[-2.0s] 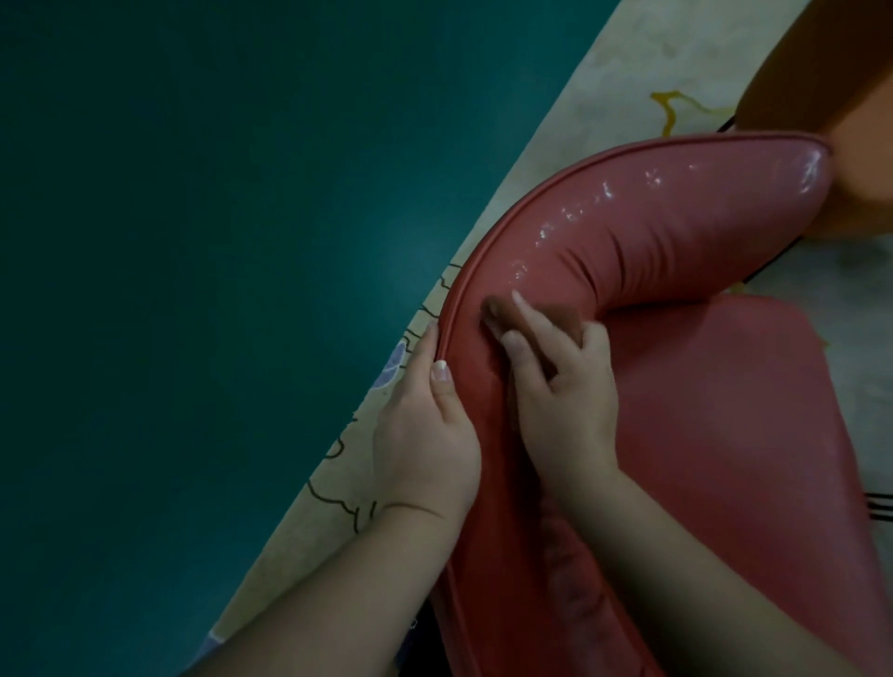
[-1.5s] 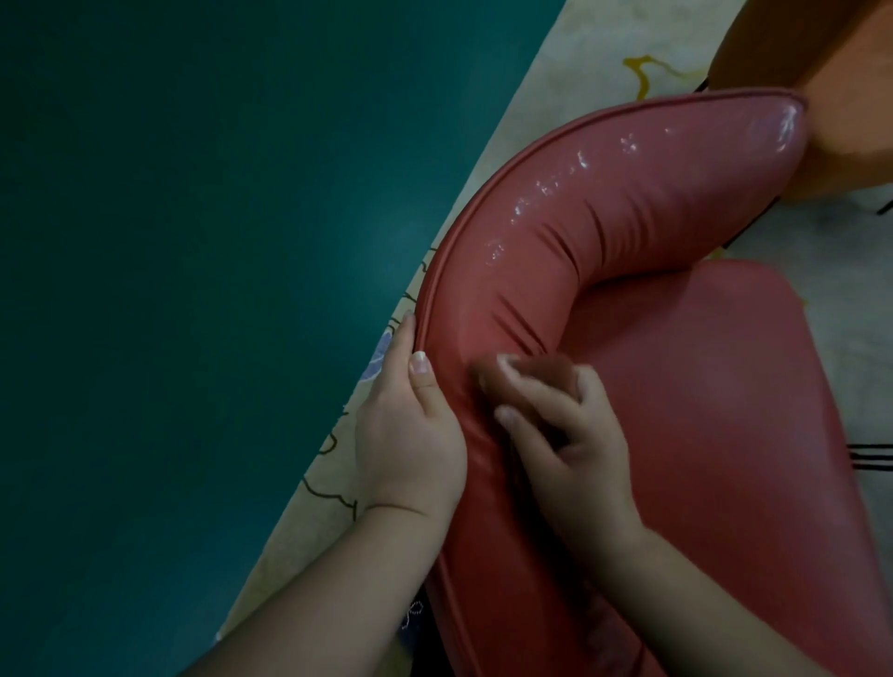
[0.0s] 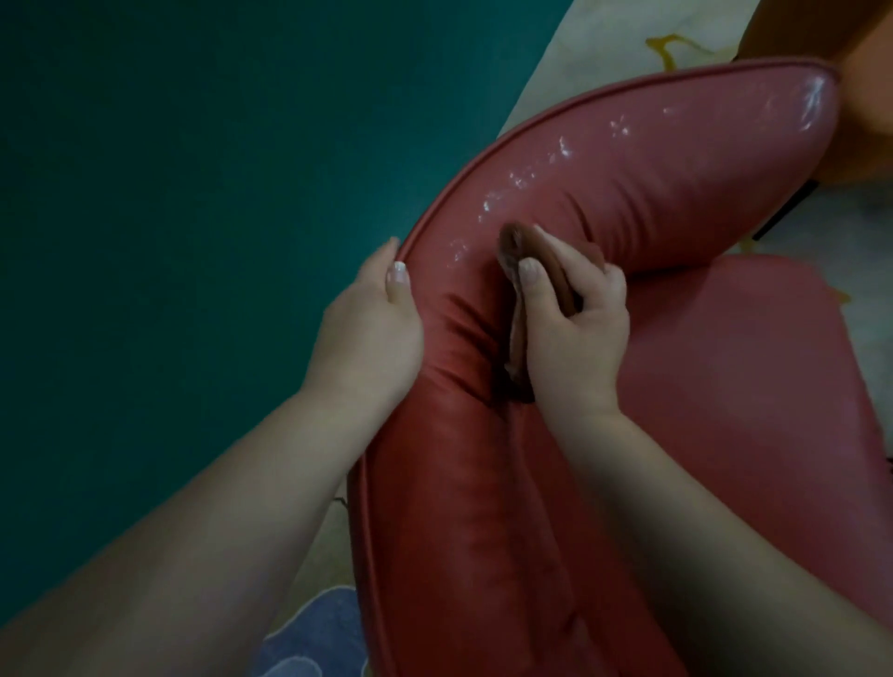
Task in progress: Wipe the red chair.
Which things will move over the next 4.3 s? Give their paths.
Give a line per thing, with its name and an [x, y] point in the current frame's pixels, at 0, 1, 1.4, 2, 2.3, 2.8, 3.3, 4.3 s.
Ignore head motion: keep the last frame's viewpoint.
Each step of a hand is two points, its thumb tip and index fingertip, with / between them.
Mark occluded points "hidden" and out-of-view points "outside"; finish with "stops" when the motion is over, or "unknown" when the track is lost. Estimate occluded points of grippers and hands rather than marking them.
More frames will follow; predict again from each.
brown cleaning cloth: [541, 276] [510, 206] [535, 168] [540, 182] [609, 118] [596, 148] [624, 144] [700, 117]
left hand: [392, 260]/[392, 234] [390, 252]/[406, 236] [454, 175]/[465, 174] [454, 181]/[461, 171] [454, 181]/[460, 169] [458, 176]/[464, 167] [588, 91]/[590, 97] [648, 71]/[652, 76]
right hand: [525, 262]/[535, 226] [468, 213]/[484, 175] [496, 170]/[514, 138] [498, 184]/[519, 154] [572, 111]/[591, 87] [557, 148]/[579, 112] [592, 134]/[617, 114] [675, 102]/[703, 87]

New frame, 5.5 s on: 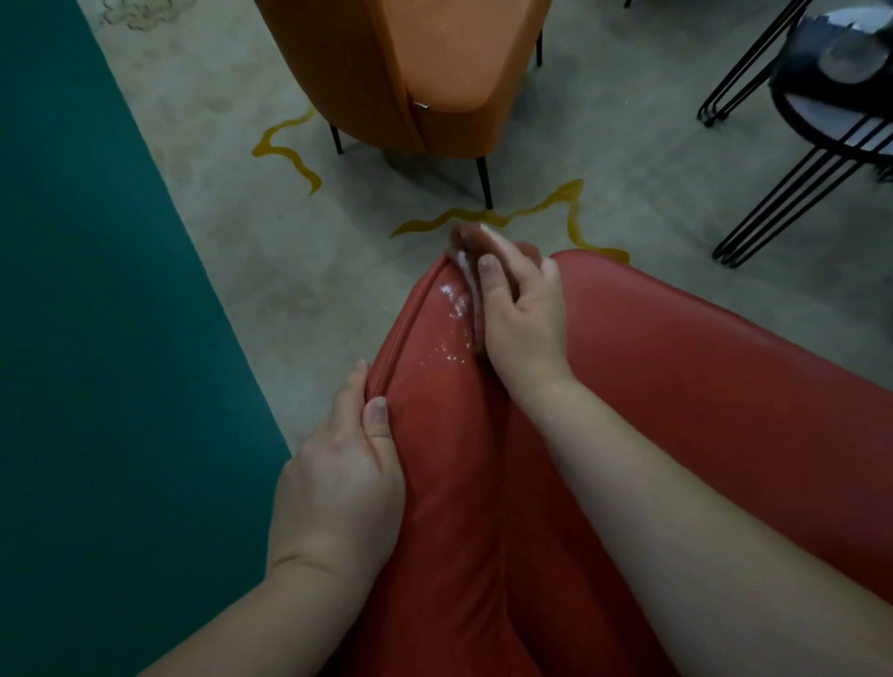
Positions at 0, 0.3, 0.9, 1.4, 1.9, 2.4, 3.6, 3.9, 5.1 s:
brown cleaning cloth: [491, 262] [470, 316] [463, 290] [461, 267] [447, 283] [431, 358] outside outside [35, 494]
left hand: [379, 401]/[375, 355] [381, 403]/[375, 354] [366, 397]/[374, 361] [343, 394]/[361, 439] [334, 394]/[361, 415] [294, 547]/[350, 523] outside/[267, 606] outside outside
right hand: [491, 254]/[488, 220] [449, 326]/[451, 277] [438, 300]/[440, 258] [429, 268]/[431, 231] [422, 288]/[417, 252] [399, 371]/[391, 333] outside outside outside/[30, 388]

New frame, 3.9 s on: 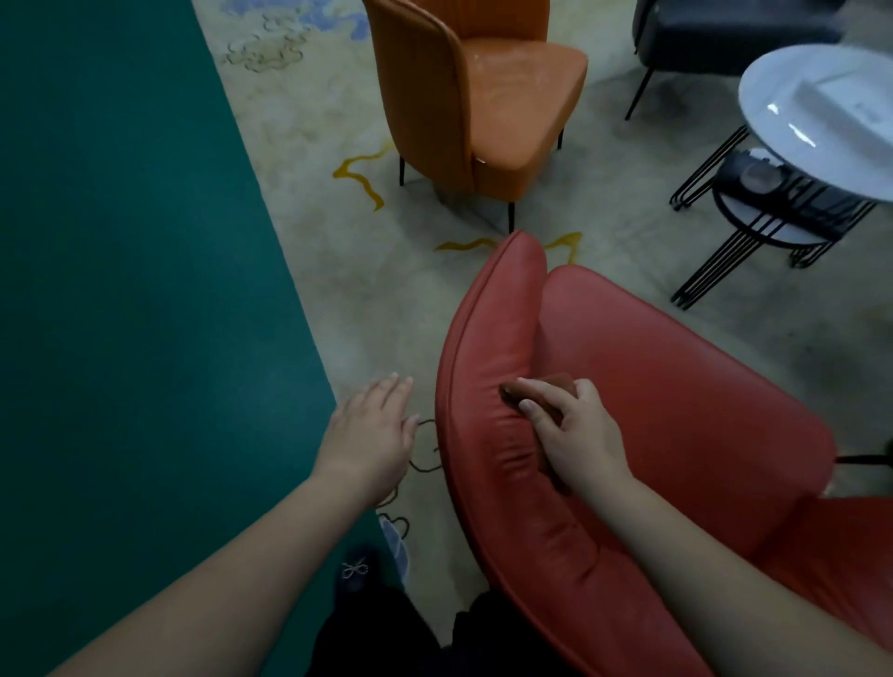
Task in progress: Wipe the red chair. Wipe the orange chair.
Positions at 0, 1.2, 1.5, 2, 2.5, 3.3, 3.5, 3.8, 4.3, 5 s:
brown cleaning cloth: [541, 399] [373, 270] [379, 213] [391, 146] [449, 103] [569, 27] [586, 7] outside outside outside
left hand: [414, 409]/[406, 372] [270, 269]/[278, 240] [282, 218]/[291, 194] [307, 127]/[322, 110] [380, 84]/[396, 72] [498, 6]/outside outside outside outside outside
right hand: [523, 400]/[518, 377] [358, 261]/[372, 234] [360, 201]/[375, 179] [380, 136]/[399, 118] [440, 94]/[461, 82] [560, 20]/[578, 8] [576, 1]/outside outside outside outside

